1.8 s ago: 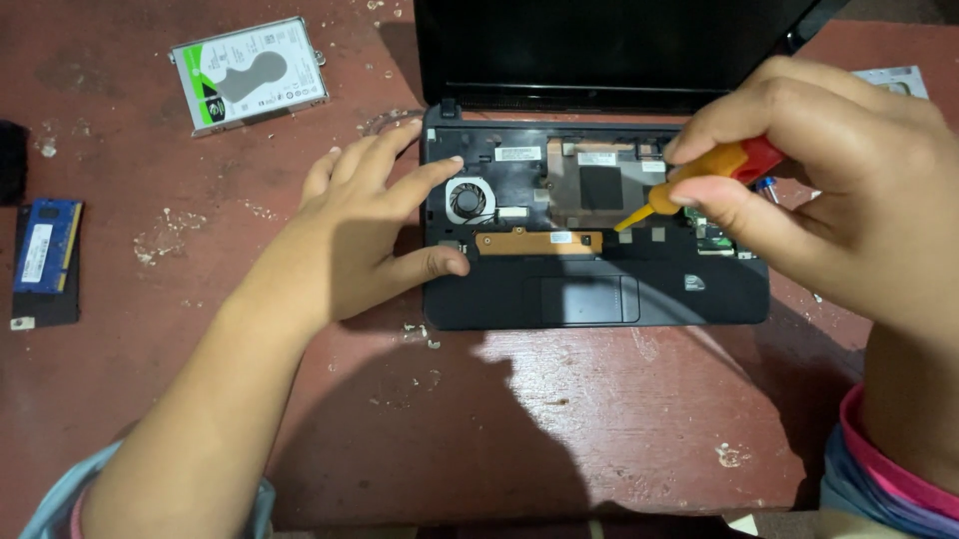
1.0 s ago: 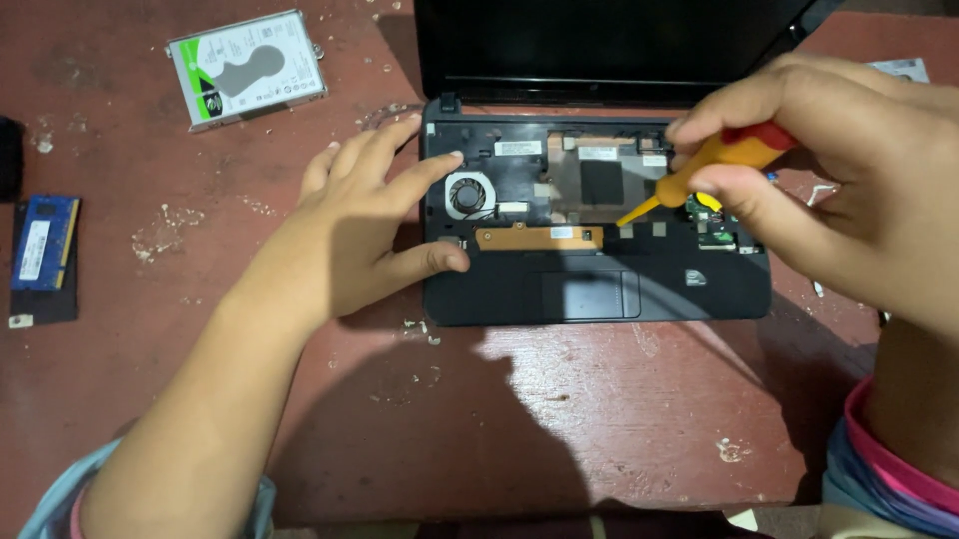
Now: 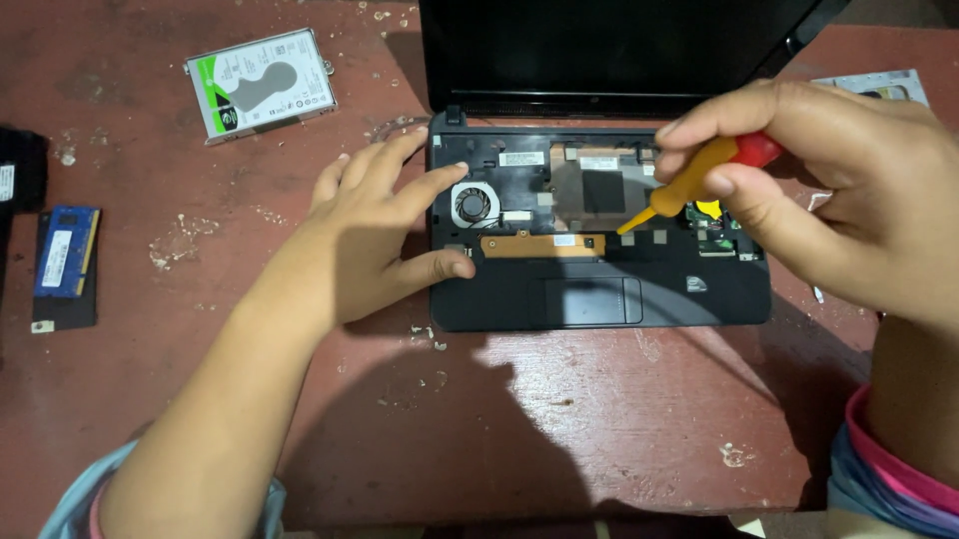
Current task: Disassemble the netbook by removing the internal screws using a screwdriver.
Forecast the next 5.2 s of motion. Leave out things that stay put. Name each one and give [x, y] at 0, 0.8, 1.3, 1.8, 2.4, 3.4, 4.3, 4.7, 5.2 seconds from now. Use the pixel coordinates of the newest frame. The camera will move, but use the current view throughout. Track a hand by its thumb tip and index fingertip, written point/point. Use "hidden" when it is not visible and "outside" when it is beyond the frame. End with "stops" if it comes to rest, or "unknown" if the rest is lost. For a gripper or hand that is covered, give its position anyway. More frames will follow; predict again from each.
yellow screwdriver with red cap: [686, 186] [685, 184] [673, 200] [684, 192] [684, 201] [681, 192] [674, 187] [732, 163] [751, 147]
left hand: [473, 265]/[462, 167] [472, 266]/[460, 169] [470, 265]/[459, 171] [472, 265]/[460, 168] [469, 264]/[460, 171] [469, 262]/[461, 168] [333, 160]/[326, 117] [296, 208]/[323, 200] [297, 201]/[312, 203]
right hand: [707, 167]/[672, 136] [735, 154]/[672, 128] [654, 190]/[658, 179] [726, 180]/[668, 148] [651, 202]/[677, 188] [657, 176]/[689, 161] [663, 189]/[709, 150] [742, 146]/[773, 83] [770, 129]/[821, 62]

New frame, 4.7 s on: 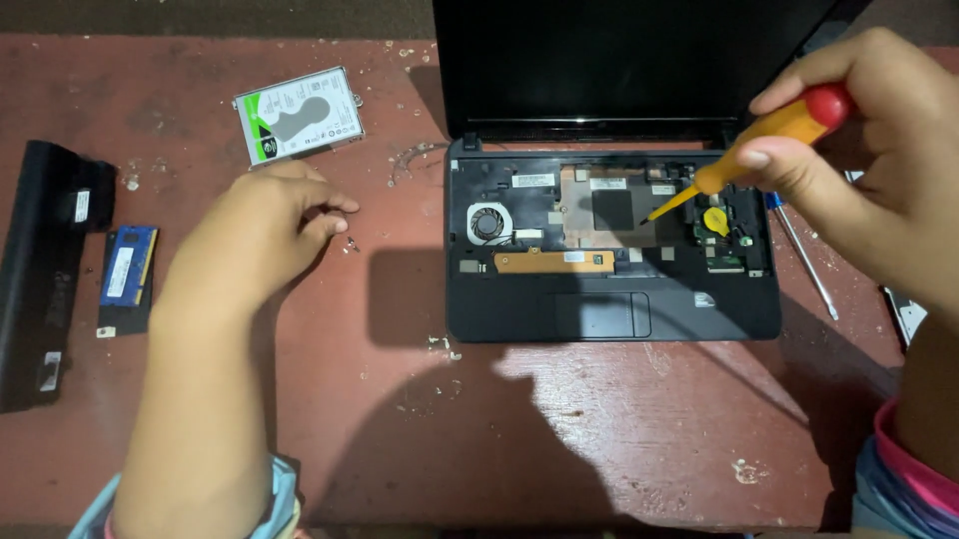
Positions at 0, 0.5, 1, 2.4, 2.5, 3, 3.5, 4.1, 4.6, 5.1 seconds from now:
yellow screwdriver with red cap: [728, 168] [749, 153] [772, 161] [705, 263] [691, 262] [655, 245] [849, 176] [843, 214] [837, 219] [806, 224]
tiny dark screw: hidden hidden hidden [471, 244] [462, 233] [437, 226] hidden hidden hidden hidden
left hand: [329, 216]/[353, 209] [331, 210]/[344, 212] [419, 218]/[423, 209] [472, 260]/[459, 238] [466, 253]/[453, 230] [455, 244]/[451, 221] [522, 273]/[526, 200] [528, 325]/[530, 259] stops
right hand: [736, 152]/[764, 94] [766, 136]/[813, 73] [814, 159]/[799, 129] [843, 337]/[844, 227] [786, 324]/[822, 230] [744, 290]/[793, 222] [929, 195]/[890, 161] [920, 175]/[917, 147] [887, 202]/[899, 157] [889, 233]/[861, 178]

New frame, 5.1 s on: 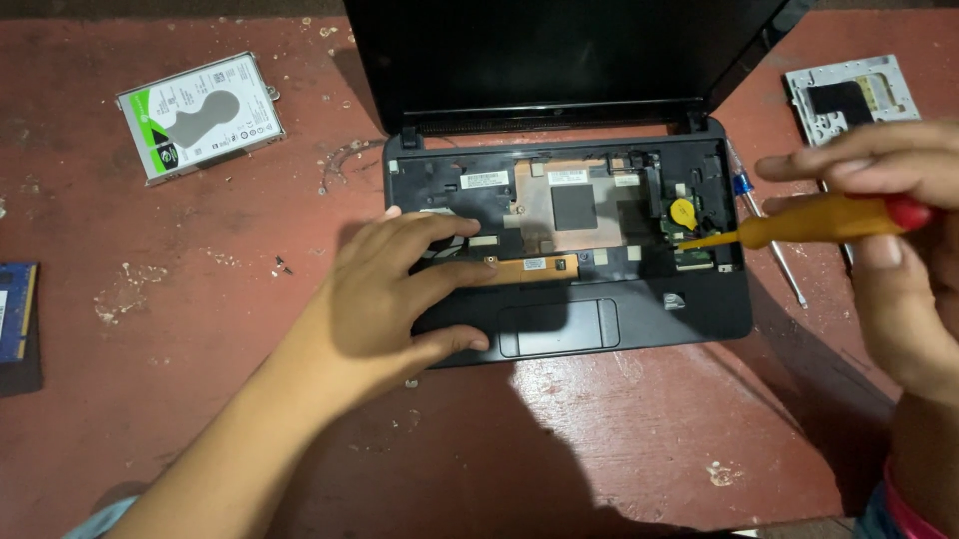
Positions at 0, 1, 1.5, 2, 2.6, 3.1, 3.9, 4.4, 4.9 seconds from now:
yellow screwdriver with red cap: [787, 226] [777, 204] [790, 207] [777, 213] [776, 226] [798, 186] [800, 181] [793, 180] [793, 189]
right hand: [879, 239]/[845, 172] [835, 177]/[809, 155] [853, 198]/[791, 164] [780, 238]/[795, 178] [798, 251]/[790, 219] [848, 182]/[777, 145] [849, 173]/[779, 139] [822, 185]/[771, 165] [808, 201]/[783, 170]

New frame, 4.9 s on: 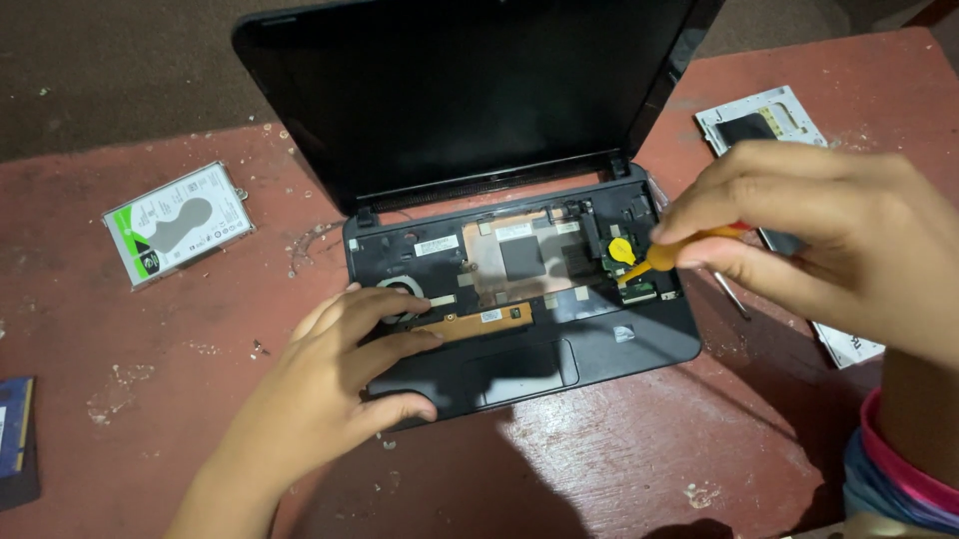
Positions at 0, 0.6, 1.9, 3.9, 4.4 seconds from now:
yellow screwdriver with red cap: [671, 253] [678, 240] [660, 264] hidden [628, 305]
left hand: [435, 410]/[438, 345] [437, 410]/[439, 343] [425, 402]/[430, 333] [264, 309]/[283, 313] [414, 345]/[368, 341]
right hand: [685, 263]/[661, 237] [712, 223]/[661, 211] [661, 265]/[660, 263] unknown

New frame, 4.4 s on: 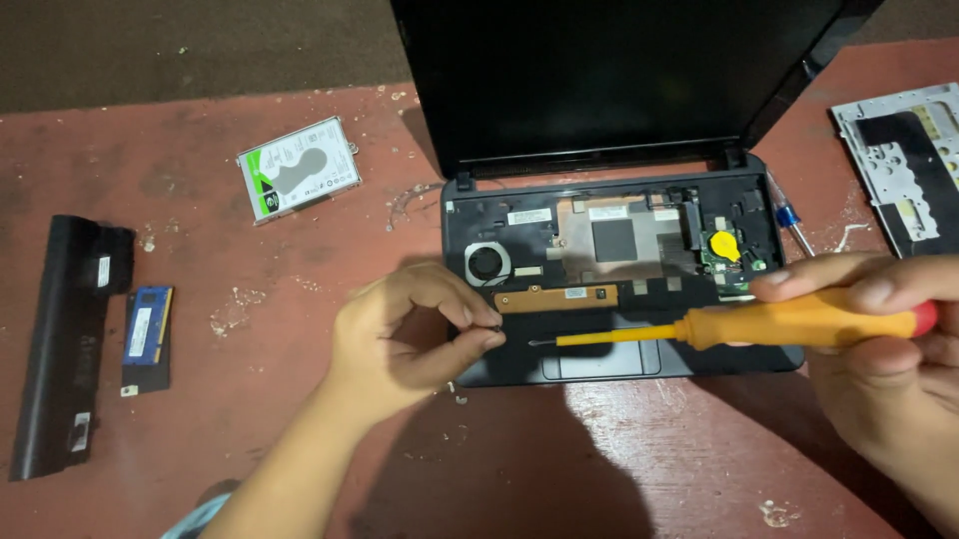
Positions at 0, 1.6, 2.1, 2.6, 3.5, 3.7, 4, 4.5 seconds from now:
yellow screwdriver with red cap: [734, 326] [695, 335] [819, 256] [939, 180] [879, 191] [868, 169] [852, 159] [836, 166]
left hand: [503, 333]/[463, 323] [520, 323]/[499, 336] [542, 354]/[522, 272] [534, 385]/[525, 283] [532, 372]/[539, 290] [633, 383]/[652, 260] [717, 345]/[692, 226] [730, 360]/[713, 226]
right hand: [890, 349]/[854, 295] [788, 383]/[798, 318] unknown

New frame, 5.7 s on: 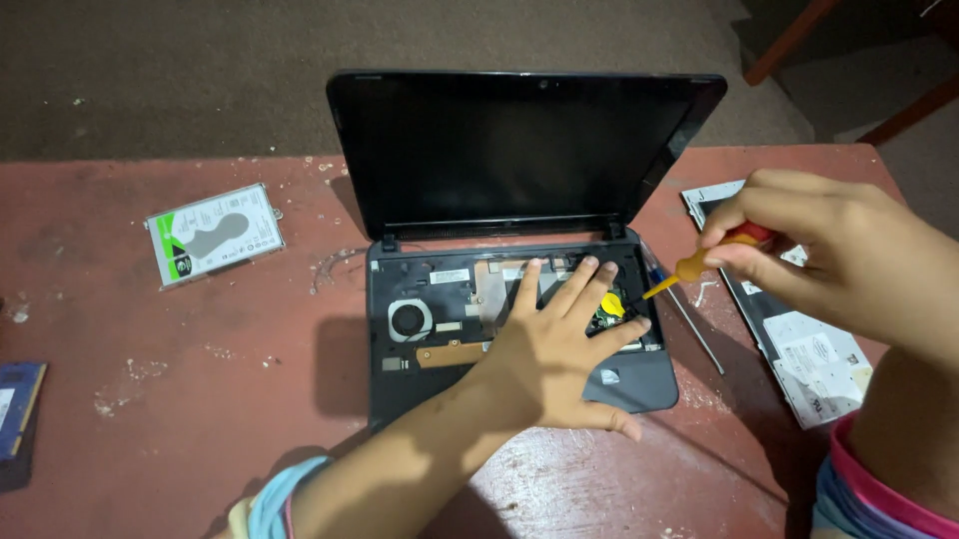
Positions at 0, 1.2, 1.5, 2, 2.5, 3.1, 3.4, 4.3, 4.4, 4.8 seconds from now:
right hand: [714, 259]/[710, 250] [702, 267]/[715, 265] [727, 261]/[695, 255] [739, 260]/[694, 244] [701, 256]/[718, 252] [702, 264]/[697, 265] [693, 255]/[697, 262] [744, 267]/[665, 223] [728, 271]/[662, 236] [685, 273]/[701, 266]

